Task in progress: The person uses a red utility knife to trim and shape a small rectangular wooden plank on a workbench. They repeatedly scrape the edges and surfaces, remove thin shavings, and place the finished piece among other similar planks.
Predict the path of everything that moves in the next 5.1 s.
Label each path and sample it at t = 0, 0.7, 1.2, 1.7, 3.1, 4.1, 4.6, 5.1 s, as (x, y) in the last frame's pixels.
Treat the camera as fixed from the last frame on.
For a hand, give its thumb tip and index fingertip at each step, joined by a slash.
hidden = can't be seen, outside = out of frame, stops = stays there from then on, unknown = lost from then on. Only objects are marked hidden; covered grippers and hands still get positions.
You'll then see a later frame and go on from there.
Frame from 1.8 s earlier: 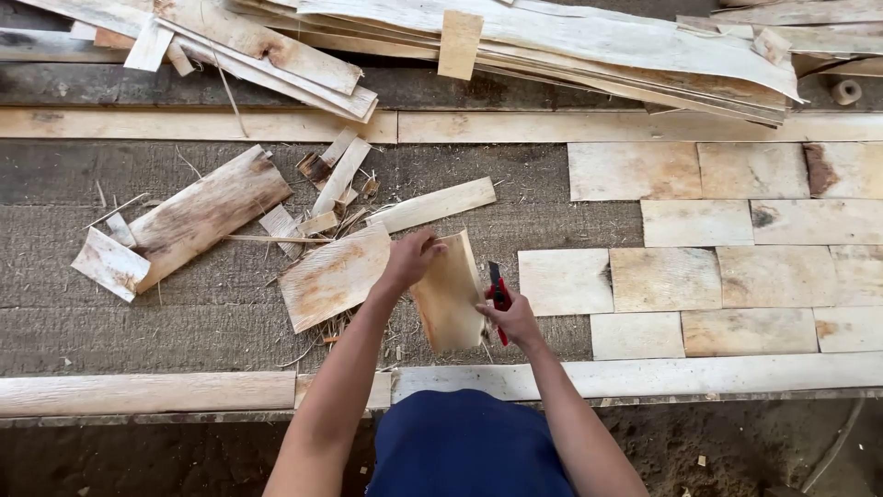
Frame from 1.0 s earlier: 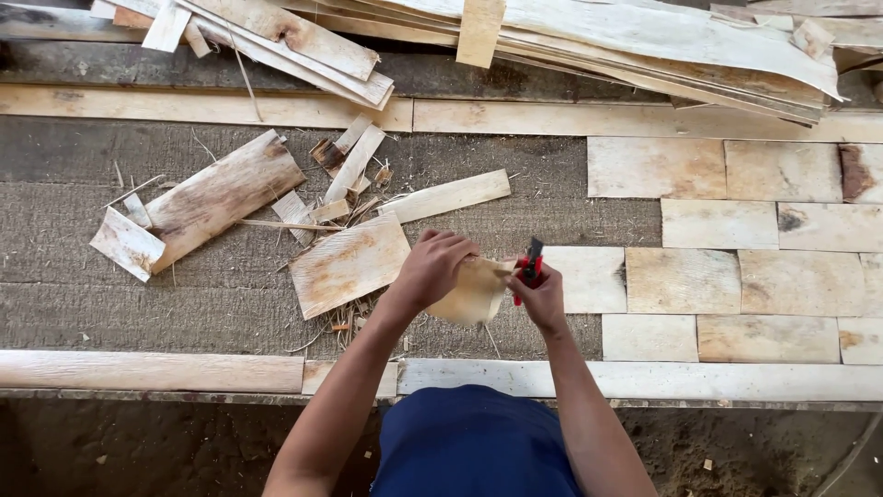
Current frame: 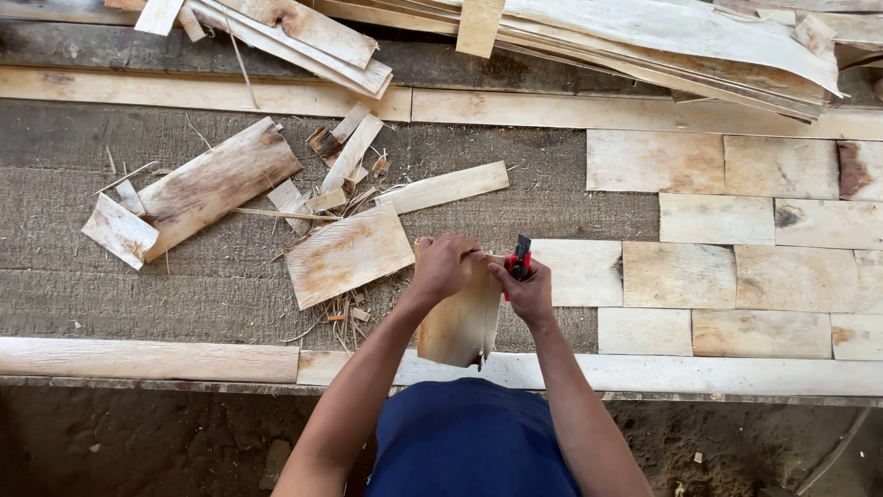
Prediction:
red utility knife: (517, 264) (510, 284) (483, 250) (470, 231) (470, 249) (482, 287) (513, 324) (482, 267)
small rectangular wooden plank with a dark corner: (459, 312) (453, 286) (446, 274) stops
left hand: (479, 255)/(479, 262) (458, 230)/(460, 231) (451, 281)/(445, 237) (452, 280)/(445, 235) (450, 280)/(444, 235) (449, 280)/(444, 236) (449, 290)/(435, 260) (460, 314)/(450, 270)
right hand: (487, 266)/(497, 275) (490, 285)/(494, 279) (469, 263)/(479, 270) (462, 246)/(474, 249) (466, 268)/(476, 266) (472, 308)/(483, 305) (503, 315)/(503, 331) (472, 279)/(481, 290)

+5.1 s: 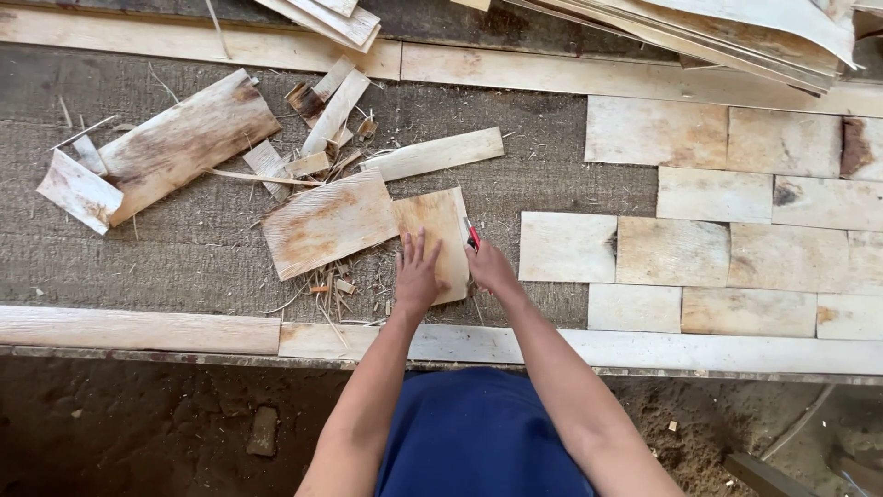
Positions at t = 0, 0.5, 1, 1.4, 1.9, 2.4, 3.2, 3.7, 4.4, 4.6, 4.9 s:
red utility knife: (475, 239) (467, 226) (466, 232) (472, 245) (471, 248) (470, 249) (474, 276) (487, 300) (486, 258) (485, 254) (511, 236)
left hand: (450, 287)/(441, 242) (450, 287)/(442, 241) (449, 288)/(443, 240) (450, 288)/(443, 240) (450, 286)/(443, 239) (449, 286)/(443, 240) (448, 285)/(442, 238) (449, 285)/(442, 241) (450, 309)/(447, 255) stops
right hand: (463, 251)/(472, 263) (453, 243)/(465, 251) (451, 249)/(464, 255) (458, 263)/(472, 269) (460, 262)/(473, 268) (457, 265)/(471, 270) (466, 292)/(478, 295) (476, 314)/(488, 320) (465, 274)/(477, 277) (473, 271)/(481, 277) (497, 256)/(501, 259)

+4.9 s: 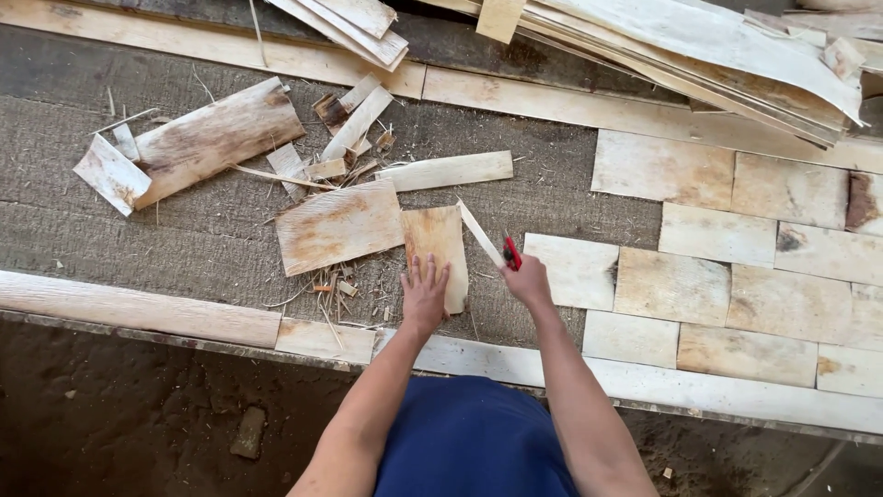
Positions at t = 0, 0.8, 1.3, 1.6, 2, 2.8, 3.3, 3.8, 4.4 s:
red utility knife: (512, 254) (442, 209) (489, 274) (476, 272) (465, 267) (472, 250) (502, 238) stops
small rectangular wooden plank with a dark corner: (435, 261) (438, 263) (435, 261) (432, 261) (420, 256) (419, 241) (425, 257) (421, 273) (416, 281)
wide wooden plank with an orange stain: (341, 226) (341, 226) (339, 225) (340, 226) (323, 211) (300, 192) stops
thin tapered wood strip: (481, 235) (401, 206) (203, 160) stops
left hand: (445, 319)/(446, 268) (449, 315)/(447, 268) (360, 265)/(354, 232) (360, 260)/(361, 228) (340, 243)/(341, 217) (391, 239)/(402, 221) (417, 246)/(411, 233) (414, 262)/(413, 242) (435, 230)/(435, 221)
right hand: (497, 272)/(501, 276) (433, 244)/(441, 240) (465, 290)/(474, 288) (447, 292)/(472, 286) (433, 287)/(454, 281) (445, 249)/(453, 252) (474, 230)/(477, 223) (475, 231)/(478, 228) (470, 234)/(473, 229)

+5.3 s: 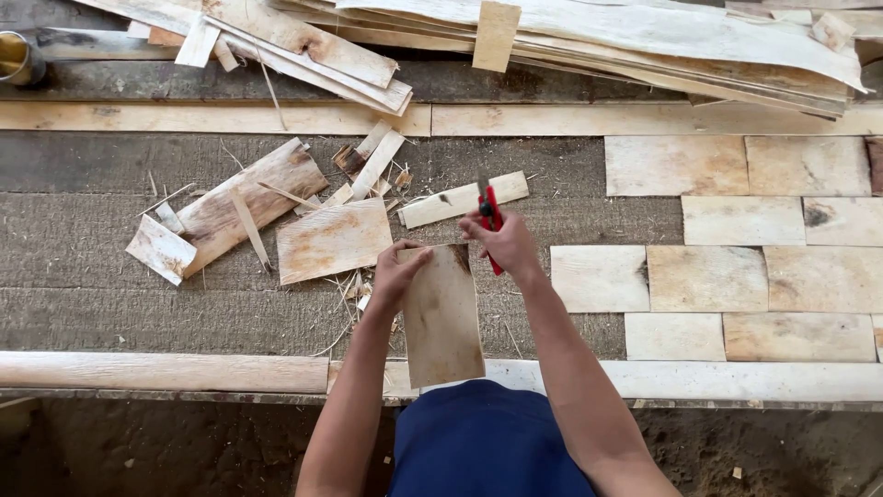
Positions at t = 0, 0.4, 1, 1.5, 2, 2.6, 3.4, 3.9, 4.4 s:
red utility knife: (491, 221) (485, 247) (491, 251) (494, 249) (499, 243) (518, 274) (508, 297) (586, 274) (641, 321)
small rectangular wooden plank with a dark corner: (441, 315) (440, 317) (447, 321) (449, 322) (456, 319) (468, 291) (467, 287) (535, 249) (595, 281)
left hand: (435, 254)/(428, 250) (440, 258)/(432, 252) (446, 261)/(438, 254) (449, 260)/(443, 254) (454, 257)/(446, 249) (455, 246)/(432, 231) (442, 302)/(461, 276) (473, 321)/(482, 313) (499, 339)/(493, 335)
right hand: (456, 225)/(467, 221) (463, 255)/(466, 251) (468, 256)/(471, 254) (468, 256)/(472, 254) (473, 250)/(478, 251) (492, 281)/(500, 278) (496, 314)/(498, 312) (560, 278)/(566, 278) (621, 310)/(624, 314)

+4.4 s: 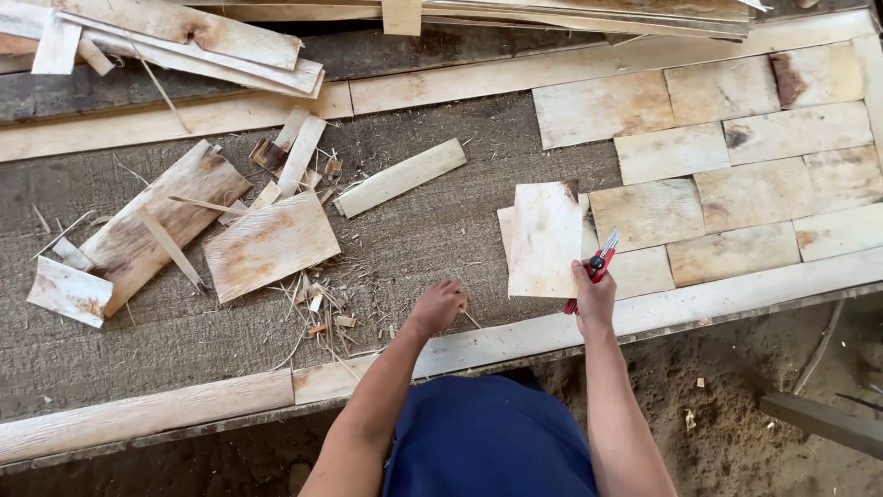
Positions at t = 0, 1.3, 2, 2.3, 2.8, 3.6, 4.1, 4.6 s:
red utility knife: (593, 269) (607, 258) (472, 245) (458, 256) (459, 272) (450, 270) (461, 270) (470, 257)
small rectangular wooden plank with a dark corner: (545, 239) (554, 241) (433, 236) (413, 253) (416, 255) (416, 256) (416, 258) (423, 254)
thin wood splinter: (470, 318) (476, 259) hidden hidden hidden hidden hidden hidden
left hand: (464, 313)/(457, 310) (460, 266)/(458, 267) (294, 300)/(294, 283) (344, 299)/(361, 266) (382, 306)/(393, 278) (395, 309)/(396, 277) (388, 307)/(397, 281) (383, 283)/(404, 266)
right hand: (574, 263)/(577, 266) (584, 253)/(589, 254) (457, 250)/(460, 236) (439, 272)/(449, 259) (446, 290)/(452, 273) (451, 283)/(451, 270) (445, 277)/(453, 267) (453, 264)/(455, 254)

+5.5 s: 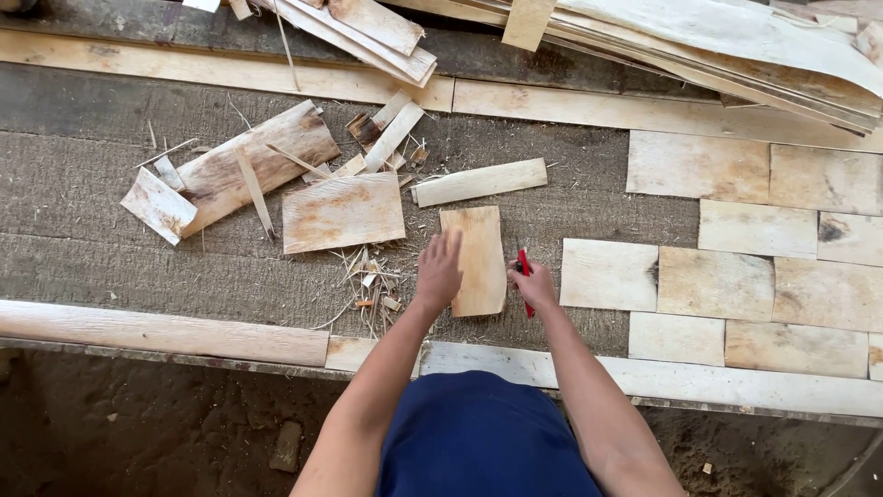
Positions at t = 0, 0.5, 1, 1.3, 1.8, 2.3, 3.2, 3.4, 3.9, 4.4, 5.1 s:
red utility knife: (524, 273) (504, 257) (492, 244) (499, 247) (511, 244) (513, 261) (547, 278) (545, 269) (505, 231) (491, 220) (492, 221)
left hand: (460, 274)/(459, 232) (477, 287)/(476, 245) (481, 280)/(480, 247) (482, 277)/(480, 250) (479, 288)/(479, 251) (475, 290)/(476, 246) (468, 286)/(475, 244) (472, 290)/(475, 246) (486, 298)/(476, 246) stops
right hand: (505, 274)/(508, 265) (494, 273)/(499, 257) (487, 261)/(490, 247) (489, 260)/(494, 248) (499, 252)/(497, 251) (501, 264)/(501, 262) (536, 274)/(535, 273) (535, 263)/(533, 266) (498, 240)/(504, 250) (485, 232)/(494, 239) (483, 236)/(494, 241)

